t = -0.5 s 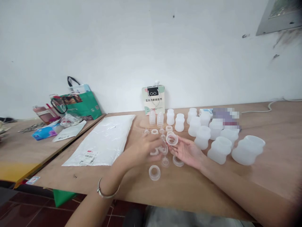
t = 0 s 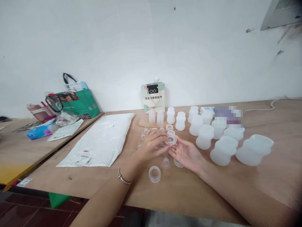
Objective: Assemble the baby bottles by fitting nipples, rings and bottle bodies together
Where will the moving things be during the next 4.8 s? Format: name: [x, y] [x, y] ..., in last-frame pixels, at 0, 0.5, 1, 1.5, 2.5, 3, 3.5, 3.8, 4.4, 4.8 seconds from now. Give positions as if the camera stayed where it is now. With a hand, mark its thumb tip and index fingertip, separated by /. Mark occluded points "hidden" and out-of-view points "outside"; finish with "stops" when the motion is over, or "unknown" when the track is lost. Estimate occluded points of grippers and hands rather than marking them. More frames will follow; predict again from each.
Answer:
translucent screw ring: [171, 139] [170, 141] [170, 143] [170, 147] [168, 142] [171, 144] [171, 145] [169, 140] [161, 135] [160, 133]
clear silicone nipple: [170, 138] [169, 141] [170, 143] [170, 147] [168, 142] [170, 144] [171, 144] [169, 139] [161, 133] [160, 132]
left hand: [169, 147]/[170, 142] [171, 150]/[172, 141] [171, 151]/[171, 141] [175, 155]/[172, 142] [172, 148]/[172, 138] [176, 151]/[175, 139] [177, 155]/[173, 138] [173, 148]/[171, 135] [165, 139]/[162, 133] [164, 137]/[159, 131]
right hand: [174, 138]/[170, 136] [175, 139]/[170, 137] [172, 144]/[169, 140] [169, 148]/[169, 146] [173, 138]/[168, 133] [171, 141]/[168, 138] [171, 144]/[167, 139] [174, 137]/[170, 134] [175, 119]/[186, 107] [174, 120]/[183, 113]

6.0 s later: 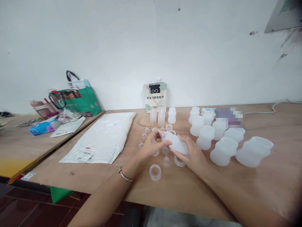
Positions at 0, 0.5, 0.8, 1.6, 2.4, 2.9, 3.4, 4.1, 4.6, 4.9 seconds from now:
translucent screw ring: [165, 137] [168, 132] [168, 133] [168, 133] [167, 135] [170, 135] [172, 135] [174, 135] stops
clear silicone nipple: [161, 135] [165, 129] [165, 130] [165, 130] [164, 131] [167, 131] [170, 131] [172, 132] stops
frosted bottle body: [177, 144] [179, 142] [179, 143] [178, 143] [177, 146] [176, 149] [178, 155] [179, 153] stops
clear bottle cap: [153, 112] [153, 112] [153, 112] [153, 112] [153, 112] [153, 112] [153, 112] [154, 112] [163, 117] [171, 127]
left hand: [172, 142]/[166, 137] [167, 137]/[166, 124] [168, 138]/[165, 125] [170, 137]/[166, 132] [171, 138]/[170, 134] [170, 138]/[174, 134] [168, 138]/[175, 133] [156, 112]/[157, 107] [163, 113]/[164, 105] [172, 130]/[174, 120]
right hand: [174, 150]/[176, 138] [174, 149]/[178, 138] [174, 150]/[178, 138] [173, 148]/[177, 138] [174, 147]/[171, 138] [171, 151]/[174, 140] [172, 153]/[172, 143] [172, 152]/[171, 138] [173, 151]/[172, 136] [172, 151]/[172, 139]

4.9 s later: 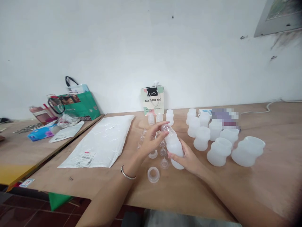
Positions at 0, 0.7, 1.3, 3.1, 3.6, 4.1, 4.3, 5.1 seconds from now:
translucent screw ring: [171, 137] [172, 139] [174, 134] hidden [138, 114] stops
clear silicone nipple: [170, 133] [170, 134] [174, 128] hidden hidden hidden hidden hidden
frosted bottle body: [176, 153] [177, 155] [174, 150] [139, 118] stops
clear bottle cap: [167, 130] [170, 135] [174, 129] hidden [137, 111] stops
translucent screw ring: [177, 163] [177, 163] [177, 163] [177, 163] [177, 162] [178, 162] [174, 149] [170, 139]
clear silicone nipple: [164, 163] [164, 163] [164, 163] [164, 163] [164, 163] [164, 163] [163, 152] [160, 136]
left hand: [168, 132]/[170, 123] [171, 140]/[172, 127] [173, 147]/[174, 137] [145, 118]/[143, 113] [163, 186]/[162, 167] [169, 172]/[163, 160] [167, 166]/[165, 160] [162, 140]/[162, 134]
right hand: [169, 153]/[169, 141] [169, 154]/[169, 139] [168, 153]/[174, 138] [172, 149]/[174, 149] [166, 169]/[166, 159] [178, 168]/[173, 161] [178, 148]/[173, 144] [174, 135]/[171, 135]

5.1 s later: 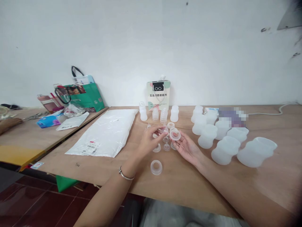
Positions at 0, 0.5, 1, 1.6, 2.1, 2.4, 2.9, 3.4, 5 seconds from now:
translucent screw ring: [175, 134] [170, 137] [167, 140] [170, 142] [170, 140] [171, 142] [173, 146] [170, 141] [169, 135]
clear silicone nipple: [166, 131] [167, 136] [167, 140] [169, 142] [170, 140] [171, 142] [173, 145] [170, 141] [169, 134]
left hand: [167, 134]/[167, 128] [170, 142]/[166, 139] [170, 139]/[165, 131] [172, 139]/[170, 135] [177, 146]/[173, 136] [177, 147]/[174, 138] [180, 151]/[176, 139] [178, 146]/[173, 137] [171, 140]/[170, 130]
right hand: [179, 131]/[176, 131] [173, 133]/[171, 133] [172, 137]/[170, 134] [170, 141]/[169, 138] [172, 141]/[173, 141] [171, 143]/[172, 142] [171, 145]/[171, 144] [172, 141]/[173, 141] [176, 134]/[177, 132]

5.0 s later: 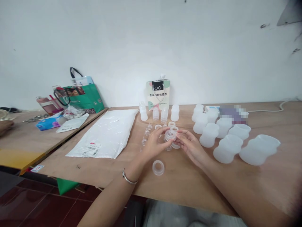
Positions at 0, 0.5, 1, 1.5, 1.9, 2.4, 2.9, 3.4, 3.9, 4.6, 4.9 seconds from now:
translucent screw ring: [170, 135] [169, 135] [169, 132] [168, 131] [169, 133] [172, 129] [174, 130] [173, 130] [171, 132] [173, 134] [173, 130]
clear silicone nipple: [170, 134] [169, 133] [168, 130] [165, 129] [166, 131] [169, 126] [171, 126] [170, 126] [168, 129] [170, 129] [171, 126]
frosted bottle body: [227, 149] [227, 149] [200, 143] [180, 139] [181, 141] [183, 143] [184, 143] [183, 143] [182, 142] [184, 150] [182, 146]
left hand: [173, 140]/[171, 129] [173, 139]/[170, 130] [172, 136]/[170, 129] [170, 132]/[170, 130] [172, 134]/[168, 135] [170, 133]/[169, 123] [168, 131]/[166, 123] [169, 133]/[168, 125] [174, 135]/[171, 131] [173, 136]/[177, 129] [173, 136]/[175, 126]
right hand: [177, 133]/[178, 131] [230, 148]/[261, 139] unknown

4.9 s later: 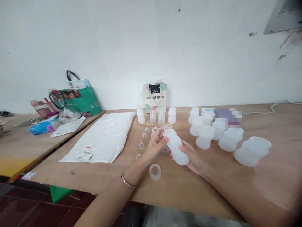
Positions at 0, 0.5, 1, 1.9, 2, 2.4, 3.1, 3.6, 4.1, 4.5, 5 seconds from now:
translucent screw ring: [168, 133] [132, 109] [138, 113] stops
clear silicone nipple: [166, 129] [130, 105] [138, 109] [137, 111] stops
frosted bottle body: [178, 149] [135, 116] [139, 122] stops
translucent screw ring: [172, 147] [172, 147] [172, 147] [173, 147] [172, 146] [179, 137] [173, 140] [172, 140] [173, 141] [173, 146] [173, 146]
clear silicone nipple: [165, 150] [165, 150] [165, 150] [165, 150] [165, 148] [164, 149] [167, 128] [171, 135] [172, 141] [173, 145] [173, 145]
left hand: [169, 139]/[171, 129] [139, 113]/[135, 108] [142, 119]/[137, 117] [171, 144]/[172, 143] [172, 152]/[172, 146] [167, 155]/[167, 150] [163, 131]/[165, 128] [171, 147]/[174, 141] [175, 149]/[175, 141] [178, 154]/[176, 140] [179, 153]/[175, 143]
right hand: [178, 145]/[170, 140] [178, 142]/[174, 138] [178, 142]/[174, 140] [174, 151]/[173, 148] [174, 150]/[173, 149] [184, 137]/[180, 135] [177, 143]/[173, 136] [178, 142]/[175, 136] [175, 145]/[173, 140] [173, 148]/[172, 144] [173, 147]/[175, 147]

